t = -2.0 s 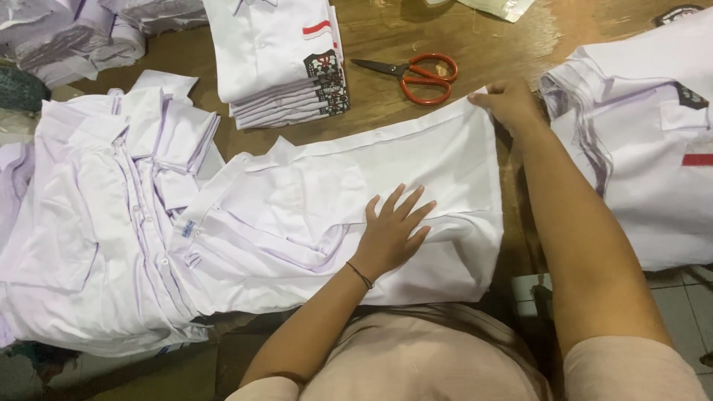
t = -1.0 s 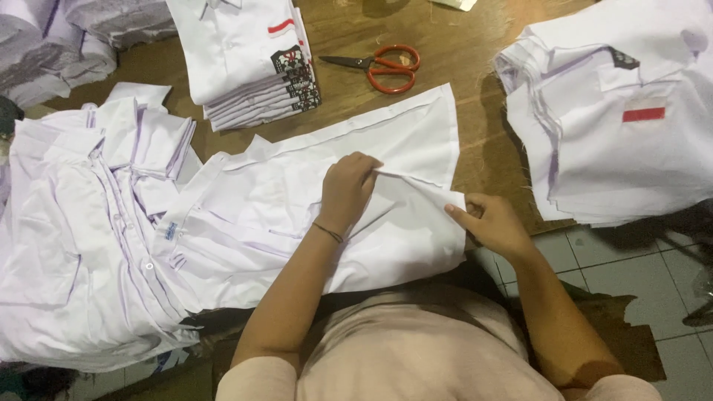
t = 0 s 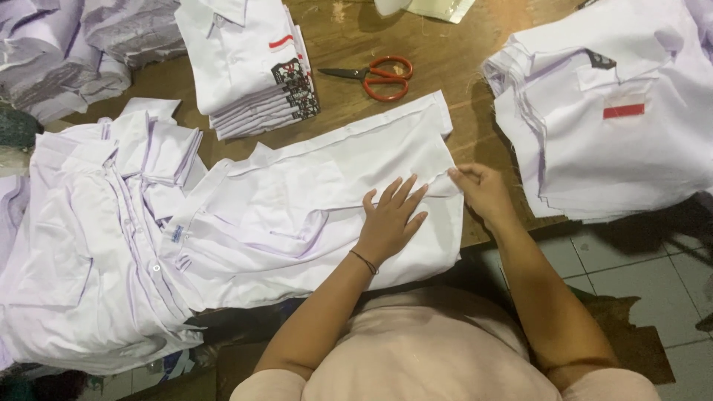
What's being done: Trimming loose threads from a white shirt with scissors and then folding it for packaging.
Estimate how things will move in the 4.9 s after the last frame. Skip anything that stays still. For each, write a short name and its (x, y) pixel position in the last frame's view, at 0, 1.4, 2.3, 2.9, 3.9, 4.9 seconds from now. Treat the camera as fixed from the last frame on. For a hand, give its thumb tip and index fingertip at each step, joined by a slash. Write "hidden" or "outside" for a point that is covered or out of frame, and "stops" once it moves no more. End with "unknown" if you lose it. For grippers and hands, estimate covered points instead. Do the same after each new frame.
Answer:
white shirt: (321, 212) (323, 216) (305, 215) (303, 217) (295, 201) (286, 190)
left hand: (425, 213)/(426, 188) (315, 141)/(310, 129) (418, 252)/(418, 233) (405, 232)/(412, 221) (395, 182)/(400, 183) (391, 199)/(389, 199)
right hand: (450, 170)/(453, 166) (442, 241)/(443, 223) (434, 254)/(428, 249) (431, 235)/(434, 233) (399, 109)/(400, 107) (391, 81)/(393, 76)

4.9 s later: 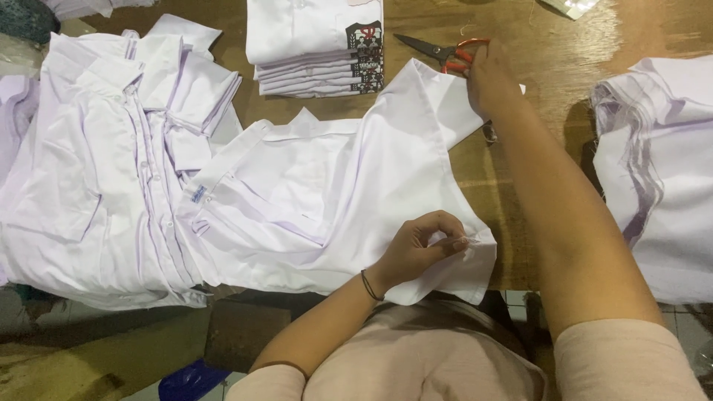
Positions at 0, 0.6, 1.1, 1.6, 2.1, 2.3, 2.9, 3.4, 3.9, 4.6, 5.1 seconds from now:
white shirt: (340, 200) (343, 215) (344, 217) (349, 220) (348, 218) (348, 219) (347, 220) (344, 219) (343, 214) (349, 220) (351, 218)
red-handled scissors: (451, 53) (560, 98) (603, 339) (519, 336) (516, 335) (522, 329) (530, 316) (523, 313) (563, 305) (552, 287) (551, 292)
left hand: (462, 244)/(460, 242) (468, 245)/(463, 243) (464, 243)/(464, 246) (466, 249)/(467, 252) (468, 264)/(467, 269) (466, 265)/(469, 268) (461, 249)/(461, 250) (463, 251)/(461, 252) (445, 230)/(443, 238) (513, 277)/(517, 261) (499, 283)/(499, 278)
right hand: (475, 75)/(477, 69) (548, 120)/(557, 98) (629, 324)/(569, 337) (539, 326)/(498, 354) (537, 332)/(504, 359) (538, 330)/(505, 349) (501, 341)/(546, 324) (497, 337)/(544, 331) (534, 315)/(554, 314) (504, 283)/(532, 279) (503, 287)/(529, 285)

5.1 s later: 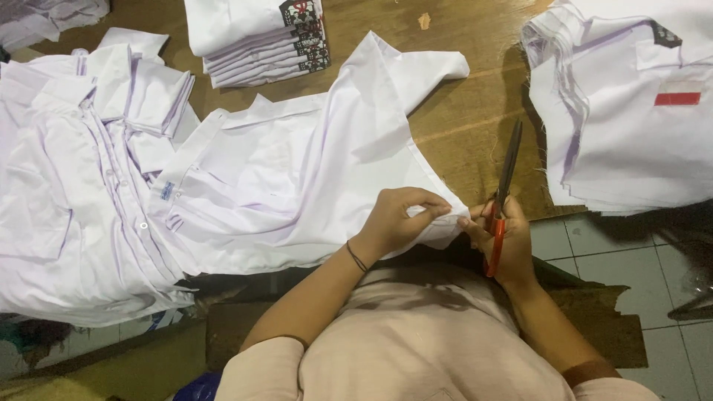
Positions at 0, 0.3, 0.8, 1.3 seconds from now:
left hand: (449, 209)/(449, 206) (452, 217)/(453, 202) (446, 227)/(451, 225) (446, 216)/(443, 213)
right hand: (460, 220)/(483, 213) (460, 221)/(483, 215) (453, 230)/(475, 223) (469, 229)/(477, 229)

